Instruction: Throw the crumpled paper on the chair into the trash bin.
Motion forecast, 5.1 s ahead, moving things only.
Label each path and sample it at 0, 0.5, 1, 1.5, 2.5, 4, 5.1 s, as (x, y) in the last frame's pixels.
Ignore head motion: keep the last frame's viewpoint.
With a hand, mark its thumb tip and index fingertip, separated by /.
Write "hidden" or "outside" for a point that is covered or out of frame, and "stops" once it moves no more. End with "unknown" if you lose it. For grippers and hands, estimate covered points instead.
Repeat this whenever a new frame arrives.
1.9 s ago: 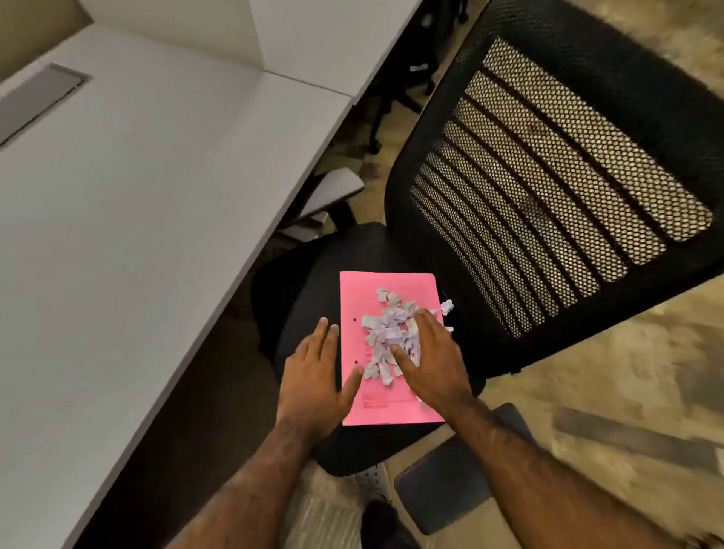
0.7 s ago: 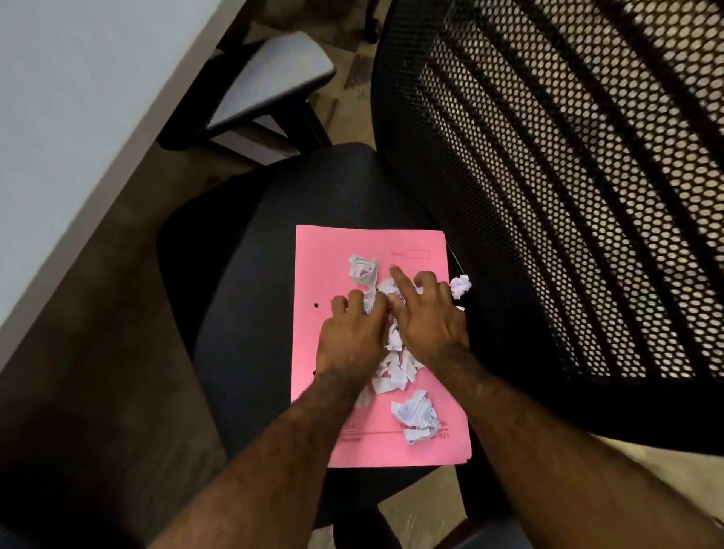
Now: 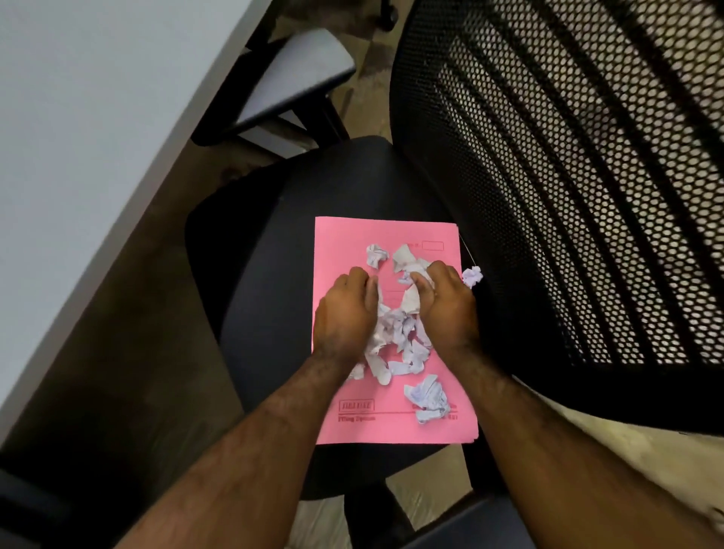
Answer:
bunch of crumpled white paper: (371, 314) (323, 349) outside outside hidden hidden hidden
bunch of crumpled white paper: (419, 285) (378, 313) (97, 544) outside hidden hidden hidden
bunch of crumpled white paper: (387, 359) (387, 359) (387, 359) (387, 359) (387, 359) (387, 359) (372, 340)
bunch of crumpled white paper: (428, 397) (428, 397) (428, 397) (428, 397) (428, 397) (428, 397) (408, 328)
left hand: (373, 277)/(369, 286) (304, 303)/(307, 320) outside outside outside (376, 419)/(352, 345) (396, 357)/(386, 340)
right hand: (414, 274)/(426, 282) (380, 297)/(387, 309) (83, 529)/(114, 533) outside outside (391, 434)/(463, 362) (389, 341)/(397, 301)

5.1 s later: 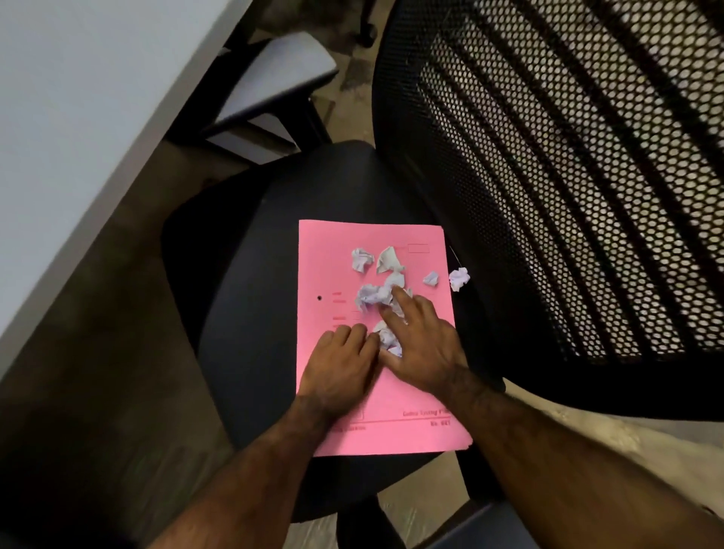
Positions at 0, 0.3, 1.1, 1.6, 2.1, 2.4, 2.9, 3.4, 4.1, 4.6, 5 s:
bunch of crumpled white paper: (360, 345) (357, 319) (378, 322) (311, 365) outside outside hidden hidden hidden hidden hidden
bunch of crumpled white paper: (396, 332) (407, 311) (409, 315) (374, 338) outside outside outside hidden hidden hidden hidden
left hand: (384, 361)/(373, 345) (368, 324)/(352, 326) (387, 322)/(374, 317) (312, 363)/(304, 371) outside outside outside outside outside outside (363, 391)/(323, 317)
right hand: (376, 346)/(384, 305) (392, 332)/(404, 328) (396, 328)/(407, 333) (363, 333)/(365, 342) outside outside outside outside unknown

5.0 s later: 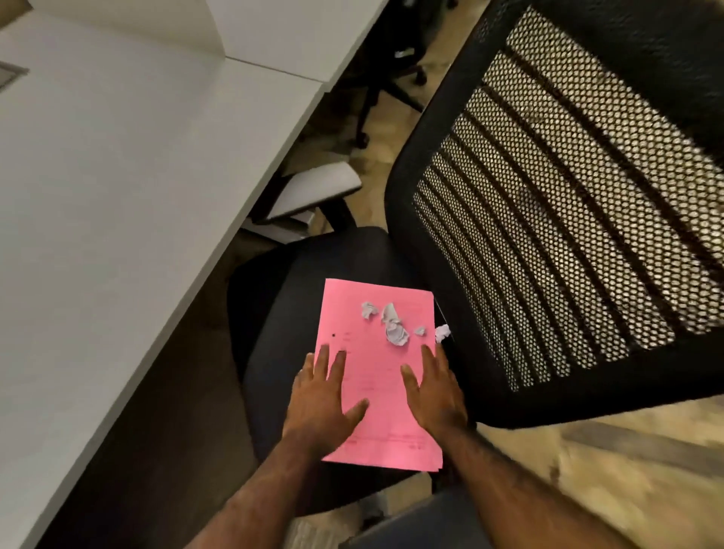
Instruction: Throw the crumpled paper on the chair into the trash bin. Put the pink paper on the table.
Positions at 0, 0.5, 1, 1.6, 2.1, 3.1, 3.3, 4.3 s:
bunch of crumpled white paper: (388, 323) (395, 327) (380, 346) (251, 426) outside hidden hidden hidden
small crumpled paper scraps: (441, 333) (429, 335) (414, 353) (287, 417) outside hidden hidden hidden
left hand: (368, 395)/(338, 345) (409, 343)/(397, 302) (389, 359)/(380, 352) (251, 419)/(242, 434) outside outside outside (271, 460)/(249, 421)
right hand: (406, 365)/(426, 344) (416, 335)/(436, 322) (396, 353)/(405, 353) (262, 417)/(278, 429) outside outside outside (285, 416)/(310, 382)

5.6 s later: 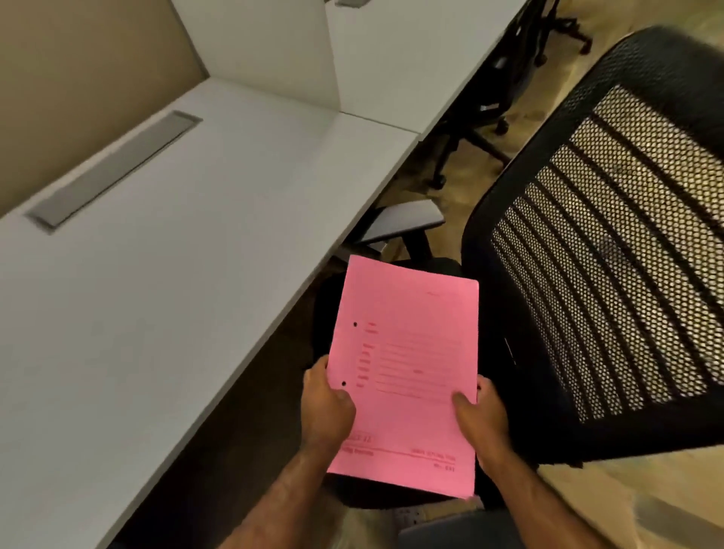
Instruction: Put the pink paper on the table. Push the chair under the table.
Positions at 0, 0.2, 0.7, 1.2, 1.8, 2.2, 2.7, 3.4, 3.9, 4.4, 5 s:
pink paper folder: (404, 374) (359, 371) (148, 429) (35, 387) (29, 301) (32, 295) outside stops
left hand: (346, 383)/(355, 361) (268, 427)/(281, 399) outside outside outside outside outside outside outside outside outside
right hand: (454, 394)/(461, 379) (410, 386)/(417, 363) (130, 437)/(145, 384) outside/(14, 305) (1, 258)/(17, 229) (10, 260)/(26, 233) outside outside outside outside/(243, 409) outside

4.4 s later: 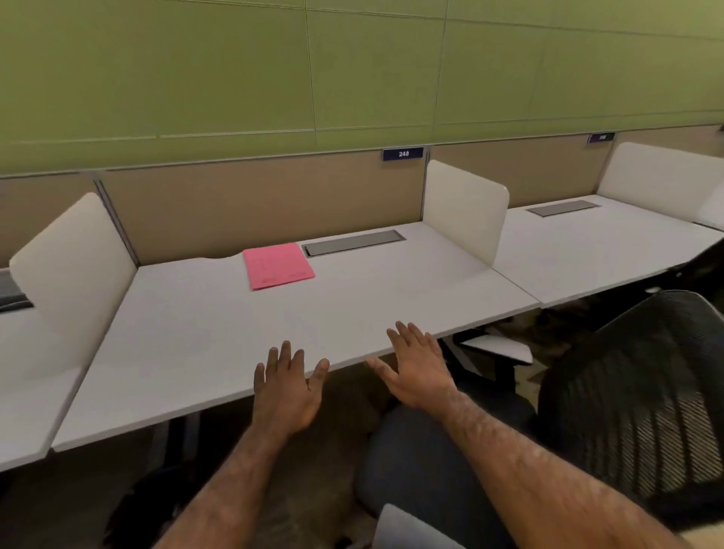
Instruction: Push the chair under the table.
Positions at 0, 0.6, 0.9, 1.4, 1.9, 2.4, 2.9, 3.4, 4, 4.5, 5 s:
black mesh office chair: (554, 441) (554, 441) outside (714, 528) (688, 480) (706, 525) outside outside outside (438, 484) (392, 401)
left hand: (323, 362)/(301, 345) (524, 429)/(474, 383) (628, 470)/(561, 405) outside/(704, 399) outside outside/(702, 501) outside outside outside/(399, 518) (358, 418)/(307, 399) (299, 346)/(269, 335)
right hand: (371, 357)/(389, 325) (609, 376)/(596, 367) (717, 416)/(704, 421) outside outside/(711, 340) outside/(698, 352) outside outside (619, 434)/(591, 393) (494, 361)/(485, 323) (424, 306)/(426, 280)

